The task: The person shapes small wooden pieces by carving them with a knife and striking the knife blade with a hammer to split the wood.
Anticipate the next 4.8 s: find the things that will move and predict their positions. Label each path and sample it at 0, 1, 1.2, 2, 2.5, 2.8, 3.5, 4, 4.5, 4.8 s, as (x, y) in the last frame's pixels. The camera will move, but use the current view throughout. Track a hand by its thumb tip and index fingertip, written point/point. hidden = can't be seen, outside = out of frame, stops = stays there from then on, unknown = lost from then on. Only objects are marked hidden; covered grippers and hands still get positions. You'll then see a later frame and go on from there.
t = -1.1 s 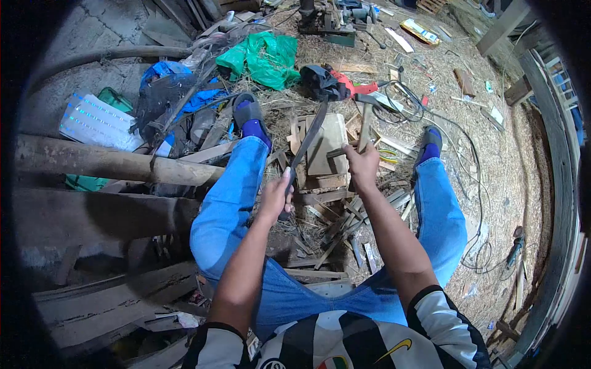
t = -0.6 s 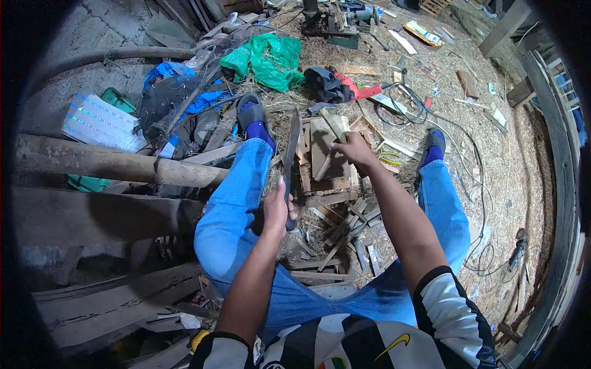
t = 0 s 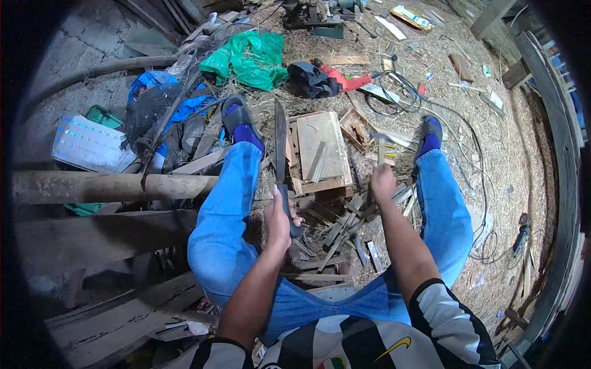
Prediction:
large dark-handled knife: (281, 157) (372, 141) (361, 143) (331, 153) (333, 138) (355, 117) (356, 128) (367, 110) (329, 127) (335, 146)
wooden-handled hammer: (380, 154) (387, 192) stops
small wooden stick: (317, 161) (317, 161) (316, 168) (316, 146) (321, 141) (322, 140) (320, 140) (323, 141) (312, 141) (317, 140)
left hand: (273, 189)/(290, 204) (336, 137)/(324, 141) (327, 139)/(319, 132) (314, 139)/(310, 137) (321, 133)/(320, 134) (321, 134)/(320, 135) (320, 133)/(319, 137) (324, 133)/(322, 136) (310, 137)/(310, 142) (315, 134)/(315, 138)
right hand: (375, 165)/(381, 168) (357, 183)/(360, 184) (353, 185)/(357, 185) (328, 197)/(334, 188) (340, 178)/(346, 181) (351, 170)/(353, 171) (351, 167)/(354, 169) (354, 162)/(352, 165) (338, 168)/(342, 173) (334, 169)/(341, 173)

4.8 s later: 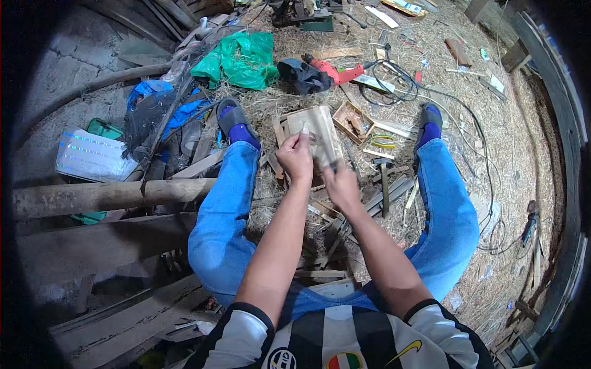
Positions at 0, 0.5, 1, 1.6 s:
large dark-handled knife: (324, 141) (348, 96) (327, 130) (325, 130)
small wooden stick: (307, 136) (317, 132) stops
left hand: (303, 130)/(304, 134) (315, 126)/(315, 132) stops
right hand: (324, 164)/(333, 167) (344, 146)/(343, 152) (333, 162)/(334, 175) (333, 165)/(332, 176)

